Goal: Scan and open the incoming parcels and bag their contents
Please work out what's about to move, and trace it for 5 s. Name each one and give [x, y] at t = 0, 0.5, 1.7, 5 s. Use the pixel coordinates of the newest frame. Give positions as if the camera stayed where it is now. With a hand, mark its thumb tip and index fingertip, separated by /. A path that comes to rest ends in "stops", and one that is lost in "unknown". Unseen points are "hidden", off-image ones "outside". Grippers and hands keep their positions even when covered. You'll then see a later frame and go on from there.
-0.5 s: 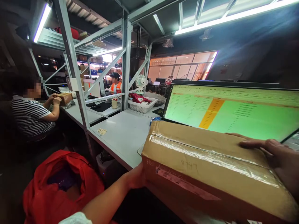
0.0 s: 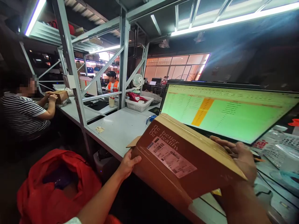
brown cardboard shipping box: [185, 161] [188, 156] [184, 139] hidden
left hand: [141, 156]/[141, 148] [150, 165]/[149, 156] [146, 156]/[143, 149] unknown
right hand: [236, 141]/[219, 143] [257, 153]/[214, 153] [203, 150]/[207, 140] unknown

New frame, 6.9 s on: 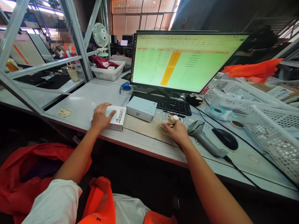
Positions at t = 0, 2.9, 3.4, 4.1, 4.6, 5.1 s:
large flat pale blue product box: [112, 117] [132, 139] [132, 139] [132, 139] [132, 139] [130, 133]
smaller thick pale blue product box: [142, 108] [142, 108] [142, 108] [142, 107] [127, 125] [124, 121]
grey barcode scanner: [205, 138] hidden [237, 143] stops
black computer mouse: [225, 138] [225, 138] [225, 139] [220, 135] [225, 131] [227, 138]
left hand: [116, 111]/[112, 106] [109, 122]/[110, 116] [108, 119]/[106, 116] [133, 111]/[133, 101] [115, 132]/[111, 114] [145, 150]/[147, 140]

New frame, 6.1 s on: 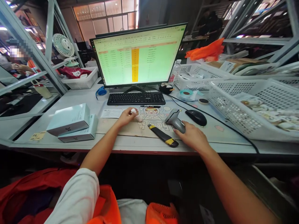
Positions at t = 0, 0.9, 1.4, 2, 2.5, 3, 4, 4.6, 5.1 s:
grey barcode scanner: [178, 123] [160, 122] [164, 123] [136, 130] [131, 129] [126, 127] [176, 125] stops
white printed sachet: [110, 113] [110, 113] [109, 114] [116, 140] [114, 145] [115, 146] [117, 120] stops
left hand: [139, 114]/[138, 112] [136, 113]/[135, 109] [124, 117]/[120, 110] [127, 154]/[121, 138] [121, 153]/[119, 151] [122, 155]/[118, 153] [123, 127]/[121, 118] stops
right hand: [176, 128]/[183, 122] [160, 127]/[161, 128] [164, 130]/[166, 130] [143, 135]/[147, 135] [138, 136]/[145, 135] [133, 133]/[136, 132] [188, 117]/[190, 110] [193, 116]/[194, 110] [193, 116]/[192, 111]

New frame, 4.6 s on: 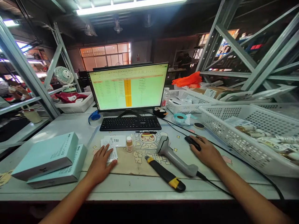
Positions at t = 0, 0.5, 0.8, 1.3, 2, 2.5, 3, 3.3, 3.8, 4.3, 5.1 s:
left hand: [114, 160]/[112, 150] [114, 160]/[112, 150] [114, 160]/[112, 150] [112, 159]/[111, 152] [155, 133]/[153, 127] stops

